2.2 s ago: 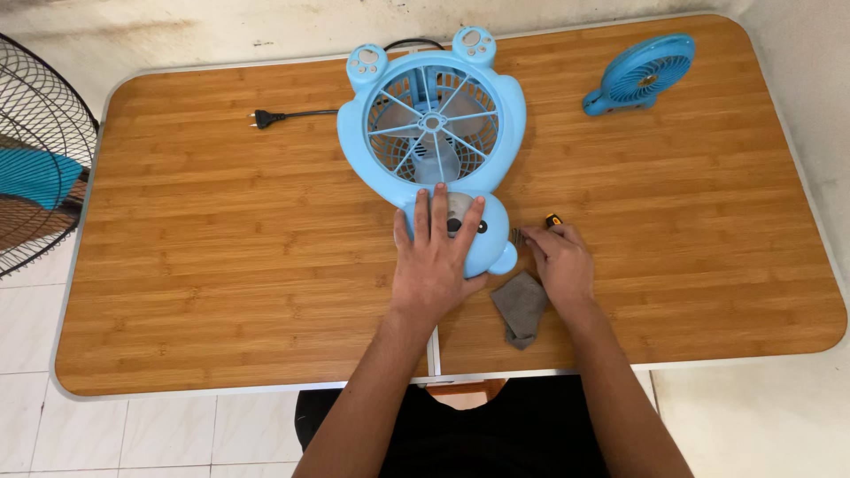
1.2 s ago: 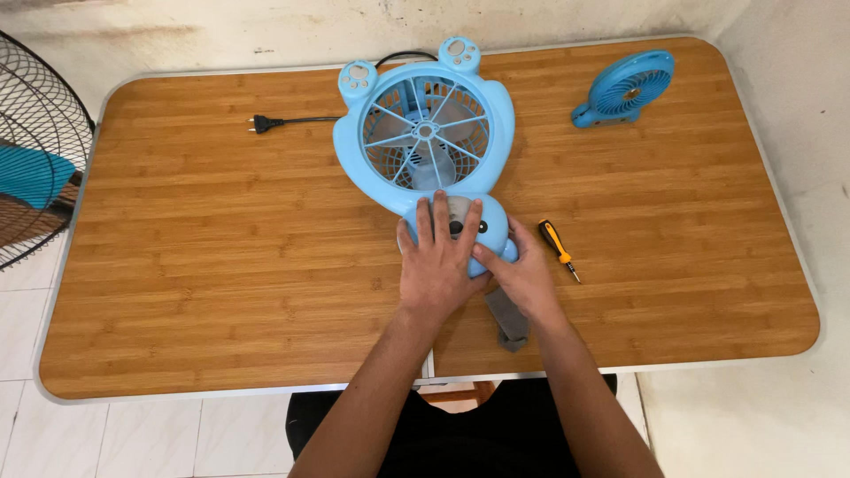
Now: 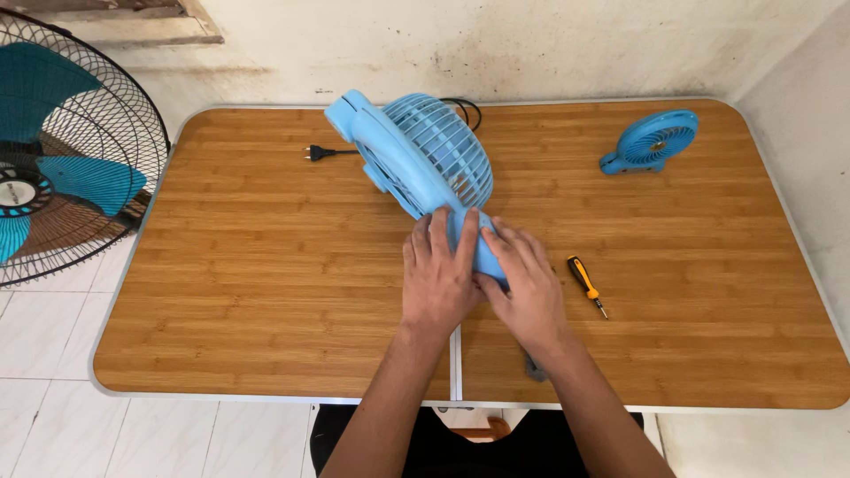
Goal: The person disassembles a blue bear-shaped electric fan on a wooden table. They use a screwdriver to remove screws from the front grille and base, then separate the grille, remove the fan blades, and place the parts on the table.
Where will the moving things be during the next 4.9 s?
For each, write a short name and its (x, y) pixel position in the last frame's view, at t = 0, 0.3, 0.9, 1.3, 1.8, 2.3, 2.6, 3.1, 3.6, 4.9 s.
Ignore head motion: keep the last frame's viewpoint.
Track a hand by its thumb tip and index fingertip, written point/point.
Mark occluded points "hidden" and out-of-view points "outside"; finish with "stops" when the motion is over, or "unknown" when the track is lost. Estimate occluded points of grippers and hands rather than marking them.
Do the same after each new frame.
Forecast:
blue bear-shaped electric fan: (422, 166) (414, 189) (399, 220) (398, 225) (394, 226) (399, 229) (405, 225) (403, 222) (396, 225) (396, 230)
black and yellow screwdriver: (587, 285) (587, 285) (587, 285) (587, 285) (562, 266) (577, 263) (535, 257) (479, 255) (486, 241) (390, 244)
left hand: (474, 266)/(472, 206) (445, 282)/(447, 235) (387, 289)/(397, 266) (393, 308)/(402, 277) (471, 337)/(458, 292) (497, 315)/(492, 275) (495, 313)/(471, 263) (399, 296)/(380, 214) (412, 297)/(380, 230) (426, 298)/(386, 241)
right hand: (479, 279)/(485, 228) (477, 284)/(468, 261) (468, 311)/(455, 295) (469, 318)/(457, 306) (576, 274)/(593, 257) (583, 278)/(591, 266) (544, 276)/(542, 258) (500, 274)/(501, 259) (508, 256)/(513, 245) (432, 282)/(438, 246)

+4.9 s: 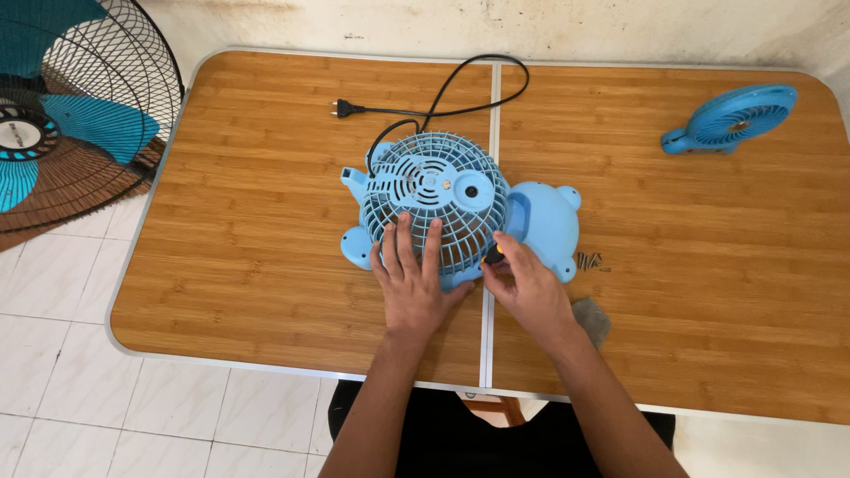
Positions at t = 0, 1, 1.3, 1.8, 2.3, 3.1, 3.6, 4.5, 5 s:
right hand: (483, 269)/(496, 231) (467, 269)/(469, 234) (481, 266)/(476, 225) (484, 260)/(474, 229) (484, 260)/(484, 225) (471, 269)/(472, 235) (476, 264)/(471, 233) (479, 266)/(476, 238) (483, 259)/(480, 233)

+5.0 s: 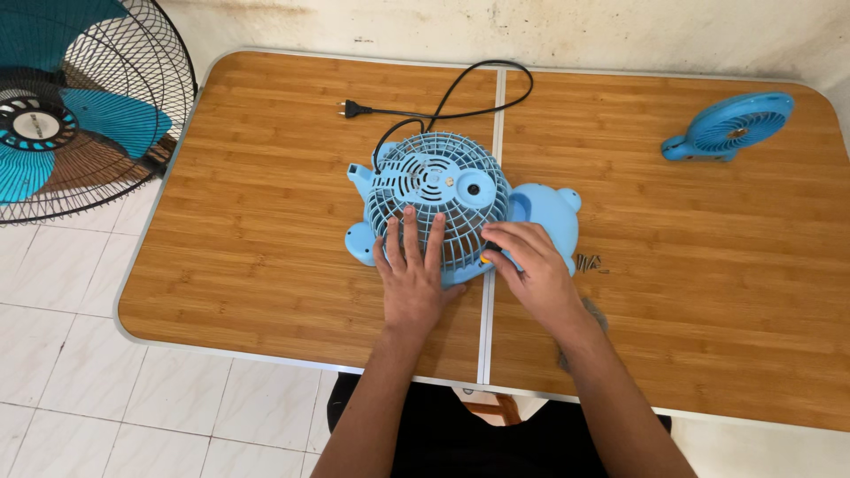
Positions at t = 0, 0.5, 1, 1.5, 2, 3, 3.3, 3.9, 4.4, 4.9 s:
right hand: (485, 256)/(483, 230) (490, 258)/(486, 227) (494, 264)/(484, 230) (488, 261)/(481, 231) (482, 268)/(479, 236) (485, 261)/(477, 223) (483, 263)/(479, 224) (490, 255)/(482, 225) (503, 271)/(493, 255) (488, 277)/(485, 262)

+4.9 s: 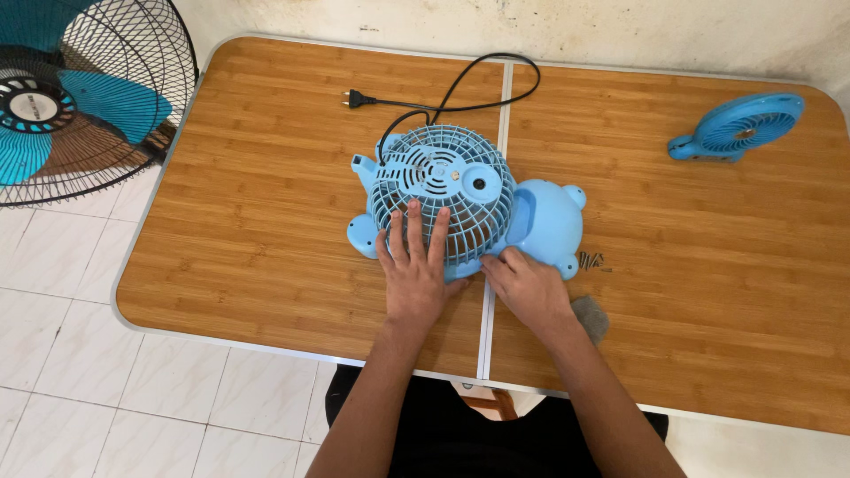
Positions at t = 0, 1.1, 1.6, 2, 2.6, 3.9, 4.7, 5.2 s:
black and yellow screwdriver: hidden hidden (573, 267) (643, 279) (632, 277) (524, 291) (521, 271) (527, 270)
left hand: (467, 281)/(444, 212) (468, 278)/(443, 211) (467, 284)/(442, 213) (530, 313)/(528, 264) (574, 332)/(565, 288) (410, 284)/(354, 216) (426, 297)/(361, 242) (414, 282)/(369, 243)
right hand: (490, 274)/(487, 259) (488, 262)/(493, 256) (557, 256)/(560, 248) (629, 267)/(634, 265) (622, 268)/(626, 266) (497, 277)/(515, 247) (489, 266)/(511, 228) (497, 259)/(514, 235)

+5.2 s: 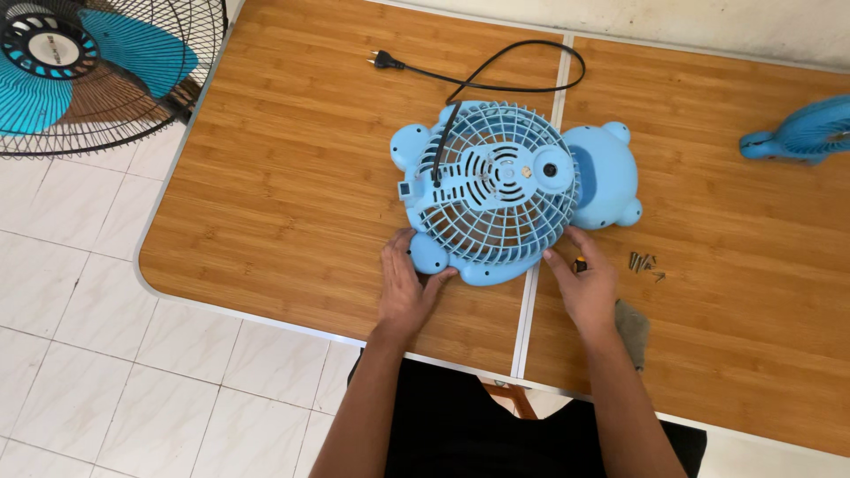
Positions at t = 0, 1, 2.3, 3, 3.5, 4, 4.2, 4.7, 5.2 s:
black and yellow screwdriver: (580, 266) (575, 279) (534, 284) (502, 260) (497, 263) (492, 266) (494, 269) (504, 269) (509, 264)
right hand: (547, 251)/(568, 227) (574, 281)/(592, 264) (499, 282)/(514, 251) (489, 275)/(489, 233) (486, 275)/(486, 245) (492, 276)/(484, 254) (500, 281)/(486, 252) (501, 279)/(496, 256) (502, 276)/(500, 248)

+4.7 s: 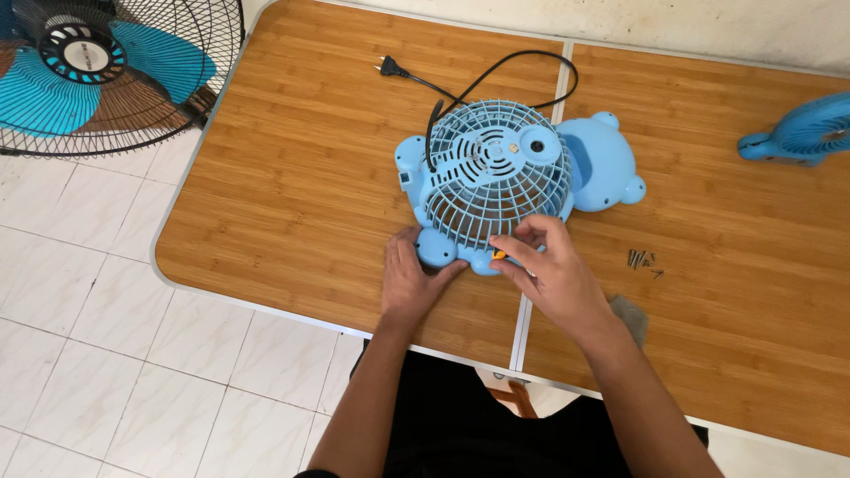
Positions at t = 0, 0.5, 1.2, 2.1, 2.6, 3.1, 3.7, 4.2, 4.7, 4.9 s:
black and yellow screwdriver: (499, 254) (504, 248) (508, 250) (509, 245) (503, 250) (499, 246) (503, 248) (587, 261) (596, 291) hidden
right hand: (497, 264)/(492, 240) (498, 260)/(496, 232) (519, 255)/(506, 232) (512, 256)/(509, 222) (509, 259)/(506, 227) (496, 261)/(494, 226) (497, 260)/(498, 228) (579, 265)/(583, 234) (501, 277)/(535, 221) (498, 273)/(536, 209)

